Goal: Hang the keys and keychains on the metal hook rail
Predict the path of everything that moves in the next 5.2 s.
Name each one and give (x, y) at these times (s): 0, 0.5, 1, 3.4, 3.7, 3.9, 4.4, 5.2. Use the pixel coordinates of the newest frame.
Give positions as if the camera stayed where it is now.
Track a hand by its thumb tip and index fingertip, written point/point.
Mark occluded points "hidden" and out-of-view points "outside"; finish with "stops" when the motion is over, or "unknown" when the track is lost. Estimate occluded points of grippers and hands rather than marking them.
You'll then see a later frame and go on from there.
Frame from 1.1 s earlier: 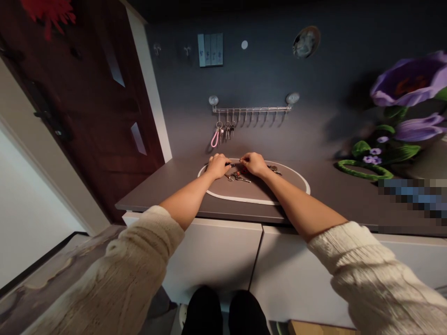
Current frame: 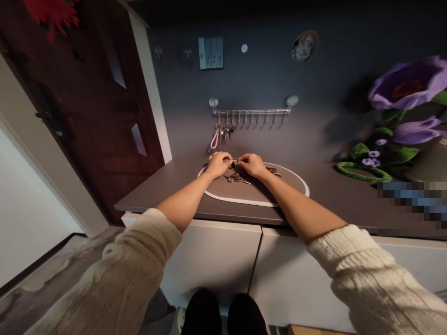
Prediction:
small black-headed key: (235, 164) (234, 160) (236, 160) hidden (238, 131) stops
left hand: (231, 161)/(232, 162) (232, 157)/(232, 157) (234, 156)/(234, 156) (230, 161)/(233, 164) (232, 162)/(234, 164) (234, 164)/(235, 165) (236, 171)/(229, 175) (232, 170)/(232, 172)
right hand: (239, 163)/(237, 162) (236, 158)/(235, 159) (238, 154)/(238, 156) unknown

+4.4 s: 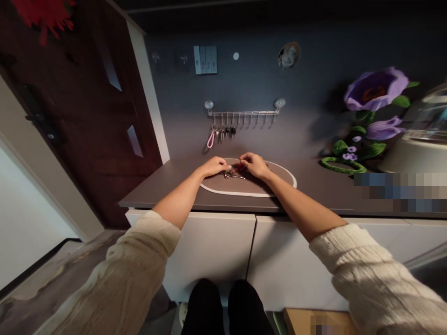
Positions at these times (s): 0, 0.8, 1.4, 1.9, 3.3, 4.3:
keychain with tan patterned strap: (234, 175) (232, 171) (228, 161) (228, 160) (244, 140) (241, 138)
left hand: (232, 168)/(226, 172) (228, 167)/(228, 169) (226, 152)/(227, 155) (225, 146)/(227, 149) (228, 155)/(229, 159) (229, 157)/(229, 161)
right hand: (242, 161)/(239, 160) (239, 164)/(235, 163) (234, 159)/(229, 155) (233, 154)/(229, 151) (244, 127)/(244, 129) (241, 126)/(242, 128)

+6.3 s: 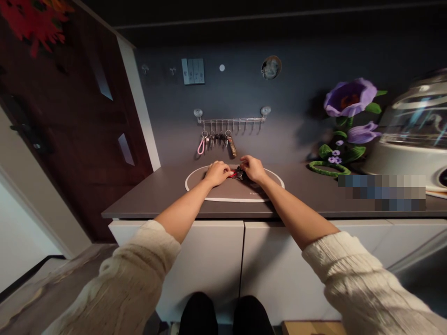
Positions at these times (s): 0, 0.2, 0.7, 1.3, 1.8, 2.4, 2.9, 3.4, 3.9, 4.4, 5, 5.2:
small silver keys on a ring: (240, 173) (240, 173) (239, 173) (234, 169) (233, 168) (237, 169) (238, 166) (237, 139) (236, 135) stops
left hand: (232, 173)/(230, 174) (231, 172)/(230, 174) (229, 166)/(229, 169) (227, 159)/(228, 162) stops
right hand: (243, 165)/(239, 160) (245, 166)/(240, 161) (243, 165)/(238, 162) (235, 164)/(233, 164) (232, 163)/(232, 164) (233, 161)/(235, 163) (236, 156)/(238, 159) (238, 134)/(240, 136) (238, 128)/(237, 129) (237, 133)/(236, 134) (239, 137)/(239, 134) (240, 139)/(240, 137)

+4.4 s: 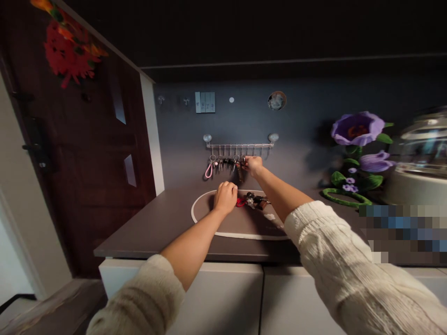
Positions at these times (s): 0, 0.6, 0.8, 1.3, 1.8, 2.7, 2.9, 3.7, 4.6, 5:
keychain with red tag: (240, 202) (240, 202) (240, 202) (240, 202) (240, 202) (242, 199) (242, 199) (241, 196) (250, 184) (251, 164)
right hand: (244, 157)/(243, 158) (247, 162)/(246, 159) (248, 164)/(248, 162) (247, 190)/(247, 190) (246, 200)/(242, 201) (246, 191)/(244, 193) (246, 187)/(245, 190) (243, 187)/(243, 188) (251, 174)/(253, 176) (251, 155)/(253, 158)

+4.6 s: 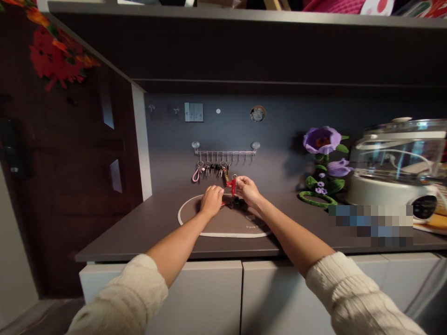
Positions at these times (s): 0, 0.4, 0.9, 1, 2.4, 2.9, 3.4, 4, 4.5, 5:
keychain with red tag: (233, 187) (234, 169) (232, 167) (232, 167) (232, 169) stops
right hand: (234, 178)/(237, 180) (235, 161)/(237, 163) (234, 162)/(233, 160) (234, 161)/(233, 161) (234, 165)/(233, 166) (238, 170)/(236, 172) (240, 191)/(238, 192) (238, 197)/(238, 198) (235, 198)/(238, 198) (236, 187)/(237, 188)

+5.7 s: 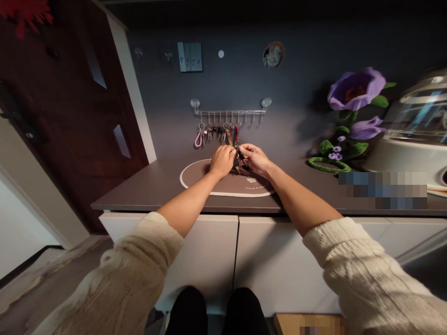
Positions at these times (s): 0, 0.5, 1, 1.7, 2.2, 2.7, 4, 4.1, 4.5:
black keys with brown leather strap: (239, 160) (236, 160) (244, 155) (249, 132) (246, 134) (244, 138) stops
small dark key on a ring: hidden hidden (251, 161) (251, 161) (251, 161) (251, 161) (242, 165) (242, 164) (242, 160)
left hand: (235, 150)/(235, 153) (230, 147)/(231, 152) (230, 149)/(232, 152) (233, 153)/(233, 159) (232, 153)/(232, 158) (231, 153)/(232, 158) (233, 165)/(235, 163) (233, 165)/(235, 163) (236, 161)/(236, 163)
right hand: (239, 148)/(240, 149) (237, 151)/(238, 151) (246, 142)/(246, 145) (251, 122)/(251, 122) (247, 126)/(248, 127) (252, 133)/(252, 135) (241, 168)/(240, 167) (241, 166)/(241, 166) (241, 159)/(240, 160)

